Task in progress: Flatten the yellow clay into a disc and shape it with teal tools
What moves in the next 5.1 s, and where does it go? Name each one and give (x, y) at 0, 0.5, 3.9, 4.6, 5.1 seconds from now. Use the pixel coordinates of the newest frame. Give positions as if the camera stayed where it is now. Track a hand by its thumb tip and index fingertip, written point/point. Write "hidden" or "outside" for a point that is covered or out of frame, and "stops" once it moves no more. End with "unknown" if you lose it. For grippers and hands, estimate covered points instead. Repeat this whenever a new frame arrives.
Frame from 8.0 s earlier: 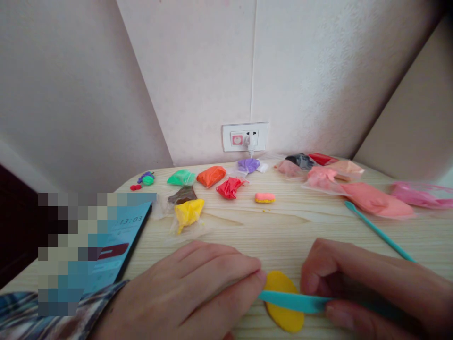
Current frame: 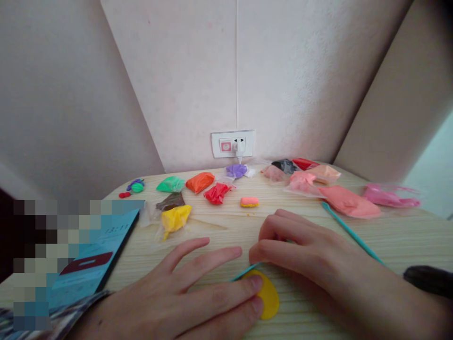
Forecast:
teal plastic clay knife: (252, 267) (250, 261) (290, 298) (284, 288) (259, 256)
left hand: outside/(257, 314) (217, 334)/(259, 318) outside/(276, 319) (227, 327)/(267, 307) unknown
right hand: (269, 255)/(259, 280) (271, 258)/(264, 275) (283, 265)/(296, 280) (291, 291)/(289, 315) (274, 246)/(271, 268)

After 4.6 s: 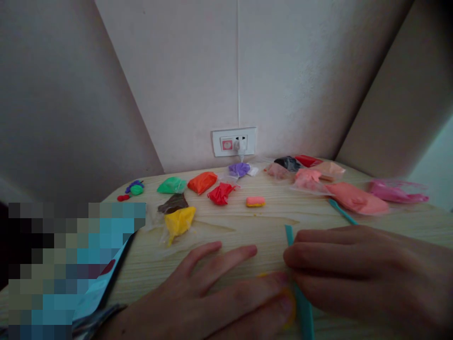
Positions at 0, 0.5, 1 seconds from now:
teal plastic clay knife: (300, 293) (269, 258) (264, 264)
yellow clay disc: (285, 300) (274, 300) (276, 301)
right hand: (308, 296)/(307, 321) (284, 248)/(284, 270) (274, 255)/(268, 272)

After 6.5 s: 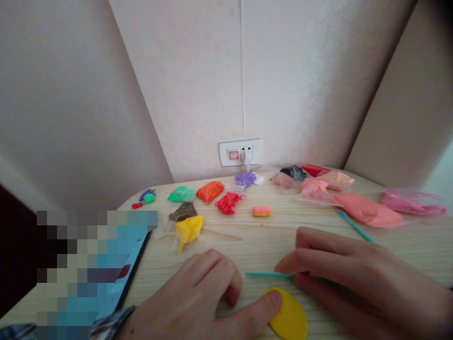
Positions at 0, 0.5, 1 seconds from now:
teal plastic clay knife: (283, 276) (286, 278) (287, 287)
left hand: (254, 306)/(247, 301) outside/(279, 302) (246, 329)/(280, 302)
right hand: (295, 277)/(281, 295) (295, 283)/(292, 310) (302, 289)/(295, 317)

